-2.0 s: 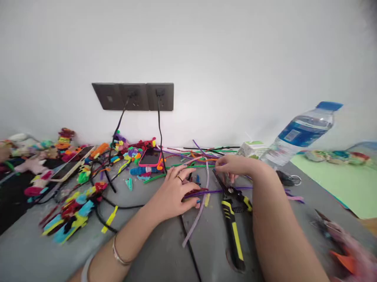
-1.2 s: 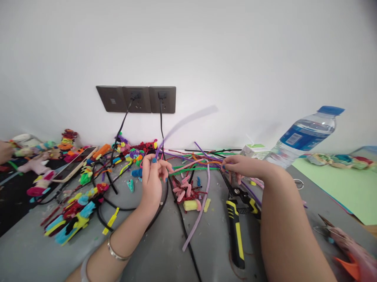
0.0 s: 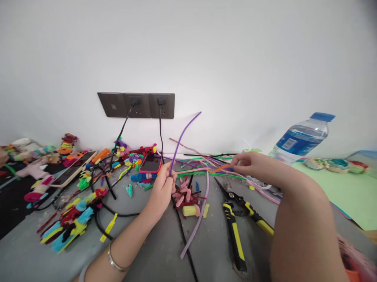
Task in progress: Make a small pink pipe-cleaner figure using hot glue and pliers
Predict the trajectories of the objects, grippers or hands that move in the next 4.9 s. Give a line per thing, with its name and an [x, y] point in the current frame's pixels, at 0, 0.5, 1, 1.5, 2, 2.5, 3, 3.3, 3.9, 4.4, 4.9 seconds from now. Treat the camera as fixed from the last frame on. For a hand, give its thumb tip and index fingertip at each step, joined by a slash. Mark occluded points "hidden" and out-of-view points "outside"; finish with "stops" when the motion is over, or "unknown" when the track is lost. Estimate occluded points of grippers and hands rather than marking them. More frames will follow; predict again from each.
bunch of colored pipe cleaners: [179, 141] [192, 140] [185, 149] [152, 139] [170, 155] [166, 152] [169, 156] [178, 165] [172, 161] [167, 162] [174, 162]
purple pipe cleaner: [236, 174] [208, 195] [195, 153] hidden hidden hidden hidden hidden hidden hidden hidden
purple pipe cleaner: hidden hidden hidden hidden hidden [213, 164] [277, 125] [197, 154] hidden hidden hidden
pale pink pipe cleaner: hidden hidden hidden hidden hidden hidden hidden hidden [234, 165] [254, 141] [184, 162]
orange pipe cleaner: [219, 168] [202, 177] stops
left hand: [174, 179]/[176, 164] [173, 172]/[178, 168] [175, 173]/[176, 181] [165, 165]/[164, 167] [176, 167]/[176, 172] [173, 164]/[173, 174] [177, 167]/[176, 175] [185, 175]/[185, 178] [179, 167]/[175, 180] [178, 170]/[178, 174] [179, 170]/[175, 183]
right hand: [233, 169]/[233, 172] [233, 185]/[232, 187] [211, 143]/[211, 152] [206, 162]/[203, 163] [176, 183]/[182, 191] [221, 169]/[218, 168] [319, 104]/[285, 120] [200, 143]/[202, 152] [228, 157]/[227, 160] [258, 121]/[251, 131] [188, 155]/[191, 169]

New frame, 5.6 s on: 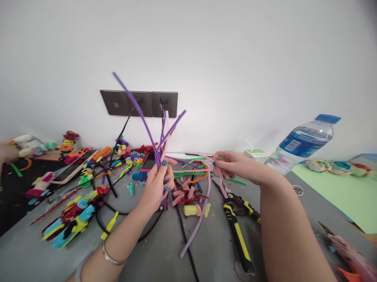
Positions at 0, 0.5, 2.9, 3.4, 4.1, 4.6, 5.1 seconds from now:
bunch of colored pipe cleaners: [158, 155] [163, 157] [164, 162] [161, 160] [163, 159] [183, 170] [227, 172]
lavender pipe cleaner: [202, 215] [202, 215] [202, 215] [202, 215] [202, 215] [202, 215] [207, 233]
green pipe cleaner: [209, 172] [209, 172] [186, 190] [169, 181] [166, 187] hidden hidden
orange pipe cleaner: [206, 176] [206, 176] [206, 176] [206, 176] [221, 192] [220, 191] [251, 190]
left hand: [171, 160]/[175, 165] [175, 162]/[176, 170] [179, 168]/[175, 176] [175, 164]/[172, 173] [174, 163]/[171, 171] [195, 182]/[192, 183] [223, 194]/[225, 194]
right hand: [212, 165]/[215, 168] [231, 160]/[231, 162] [194, 196]/[193, 200] [216, 172]/[219, 182] [223, 185]/[214, 186] [224, 176]/[231, 179] [240, 169]/[246, 175]

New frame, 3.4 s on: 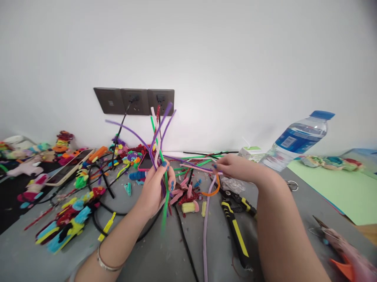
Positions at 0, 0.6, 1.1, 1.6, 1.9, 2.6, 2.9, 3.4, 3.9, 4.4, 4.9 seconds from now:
bunch of colored pipe cleaners: [158, 159] [159, 158] [180, 169] [224, 170] [210, 147] [191, 166] [179, 162] [155, 150] [161, 158] [152, 152] [153, 151]
lavender pipe cleaner: [205, 227] [205, 227] [205, 227] [206, 232] [201, 208] [178, 210] hidden hidden hidden hidden hidden
orange pipe cleaner: [217, 189] [218, 190] [216, 189] [243, 187] [263, 177] [250, 184] stops
left hand: [172, 163]/[168, 172] [171, 162]/[168, 170] [192, 180]/[189, 182] [221, 192]/[222, 192] [209, 160]/[208, 162] [206, 171]/[199, 183] [191, 172]/[178, 188] [167, 156]/[161, 169] [174, 175]/[174, 178] [163, 158]/[155, 170] [162, 158]/[157, 169]
right hand: [213, 170]/[216, 180] [220, 183]/[212, 184] [221, 174]/[228, 177] [237, 167]/[242, 173] [247, 172]/[253, 179] [207, 144]/[210, 151] [214, 137]/[206, 143] [199, 167]/[194, 168] [215, 170]/[210, 175] [204, 159]/[200, 161] [203, 167]/[202, 170]

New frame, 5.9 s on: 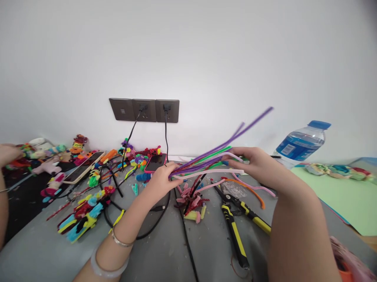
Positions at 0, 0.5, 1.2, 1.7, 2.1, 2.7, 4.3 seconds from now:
bunch of colored pipe cleaners: [191, 166] [171, 155] [163, 152] [168, 161] [170, 167] [170, 163] [190, 176]
green pipe cleaner: [203, 160] [204, 156] [199, 148] [214, 142] [236, 143] [216, 149] [220, 175]
left hand: [182, 179]/[185, 171] [171, 164]/[174, 164] [169, 159]/[167, 167] [175, 172]/[167, 175] [176, 178]/[169, 180] [175, 172]/[169, 175] [184, 183]/[182, 172]

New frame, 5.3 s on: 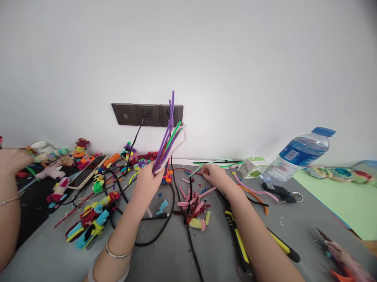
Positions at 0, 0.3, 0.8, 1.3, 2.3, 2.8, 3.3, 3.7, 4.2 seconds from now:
bunch of colored pipe cleaners: [164, 155] [160, 154] [180, 162] [176, 171] [172, 163] stops
dark red pipe cleaner: [191, 172] [191, 171] [215, 155] [241, 142] hidden hidden hidden hidden hidden
light green pipe cleaner: hidden hidden [210, 168] [210, 168] [210, 168] [209, 170] [212, 159] [217, 148] [221, 157]
left hand: [163, 167]/[163, 169] [160, 165]/[161, 168] [178, 177]/[179, 169] [169, 180]/[171, 176] [179, 172]/[177, 179] [180, 172]/[175, 181] [182, 174]/[180, 181] [180, 172]/[179, 179] [180, 172]/[178, 177]
right hand: [207, 175]/[202, 175] [210, 170]/[208, 171] [227, 151]/[227, 152] [270, 142]/[281, 142] [224, 162]/[217, 161] [220, 169]/[215, 167] [215, 163]/[212, 165] [220, 156]/[214, 152] [203, 159]/[199, 162]

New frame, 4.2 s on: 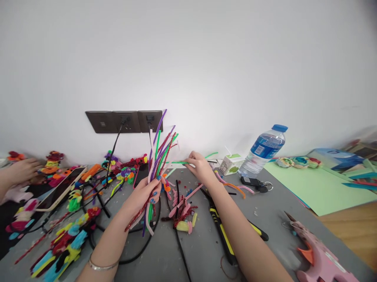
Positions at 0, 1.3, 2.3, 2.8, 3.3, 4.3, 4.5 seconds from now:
bunch of colored pipe cleaners: [156, 170] [147, 168] [164, 182] [152, 174] [159, 178] [171, 186] [179, 177]
light green pipe cleaner: [194, 161] hidden [180, 166] hidden hidden hidden hidden
black pipe cleaner: [198, 180] [198, 180] [198, 180] [197, 180] [216, 160] hidden hidden
left hand: [163, 178]/[162, 183] [157, 174]/[159, 172] [179, 192]/[171, 187] [163, 174]/[165, 176] [172, 183]/[164, 193] [185, 205]/[170, 215] [182, 203]/[180, 202]
right hand: [186, 162]/[183, 165] [218, 145]/[220, 148] unknown

